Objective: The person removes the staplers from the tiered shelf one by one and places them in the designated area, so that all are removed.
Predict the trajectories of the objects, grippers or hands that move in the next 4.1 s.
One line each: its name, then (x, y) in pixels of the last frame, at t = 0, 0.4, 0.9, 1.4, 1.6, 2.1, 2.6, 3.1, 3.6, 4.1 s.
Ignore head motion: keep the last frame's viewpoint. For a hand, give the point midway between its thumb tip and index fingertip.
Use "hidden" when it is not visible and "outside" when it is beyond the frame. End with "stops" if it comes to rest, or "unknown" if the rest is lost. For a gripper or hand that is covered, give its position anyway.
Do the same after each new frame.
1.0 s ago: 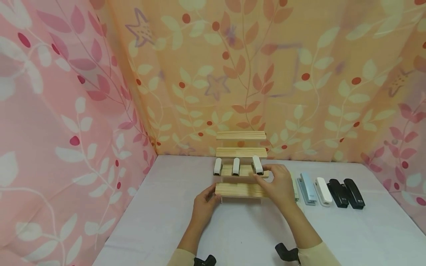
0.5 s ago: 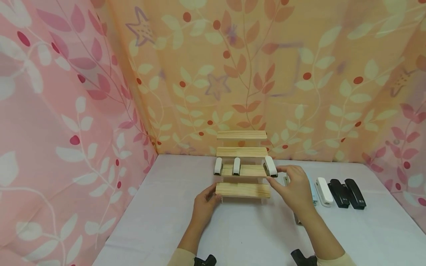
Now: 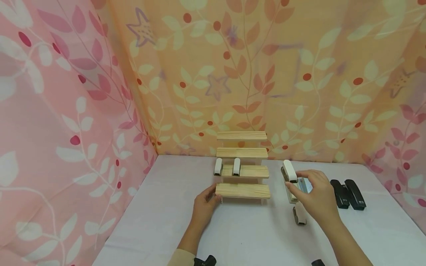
small white stapler: (289, 171) (305, 179) (318, 189) (321, 196) (321, 200) (322, 205) (319, 209) (318, 212) (319, 214) (319, 216)
right hand: (291, 181) (308, 190) (321, 198) (325, 206) (324, 209) (325, 212) (323, 216) (322, 218) (321, 221) (320, 225)

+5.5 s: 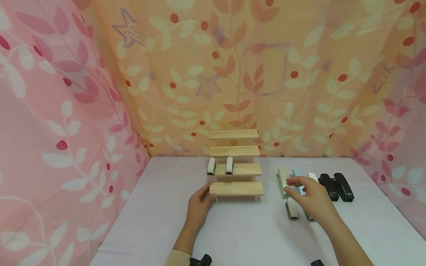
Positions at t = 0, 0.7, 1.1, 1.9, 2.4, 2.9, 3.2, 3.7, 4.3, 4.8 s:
small white stapler: (229, 166) (229, 166) (229, 166) (229, 165) (229, 165) (228, 165) (229, 165) (235, 164) (268, 164) (298, 168)
right hand: (285, 186) (245, 174) (235, 172) (229, 171) (228, 170) (228, 171) (230, 170) (238, 169) (272, 169) (304, 177)

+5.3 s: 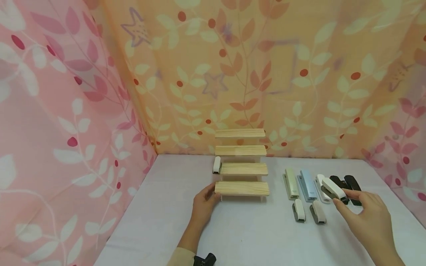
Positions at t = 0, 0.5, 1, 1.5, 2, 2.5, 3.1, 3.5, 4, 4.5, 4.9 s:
small white stapler: (333, 190) (341, 199) (342, 204) (338, 209) (337, 211) (335, 213) stops
right hand: (340, 197) (349, 208) (349, 211) (344, 215) (342, 218) (340, 223) (338, 226) (337, 225) (338, 211) (307, 200) (279, 185)

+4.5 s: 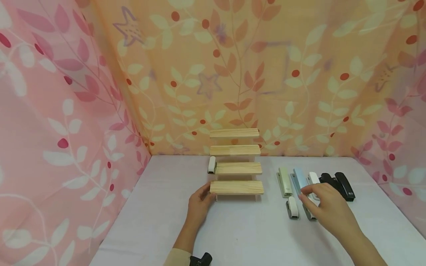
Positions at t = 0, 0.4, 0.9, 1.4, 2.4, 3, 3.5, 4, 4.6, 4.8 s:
small white stapler: (212, 165) (212, 165) (212, 165) (212, 165) (211, 165) (212, 164) (214, 164) (217, 165) (230, 164) (241, 164)
right hand: (300, 197) (273, 183) (247, 173) (225, 170) (209, 170) (210, 169) (213, 169) (218, 169) (233, 168) (244, 169)

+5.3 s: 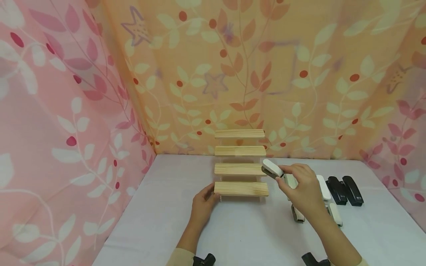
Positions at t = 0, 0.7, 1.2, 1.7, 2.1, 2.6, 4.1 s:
small white stapler: (272, 169) (311, 178) (341, 188) (355, 200) (356, 209) (354, 213) (352, 216)
right hand: (278, 175) (321, 185) (350, 197) (365, 207) (364, 214) (361, 219) (358, 218)

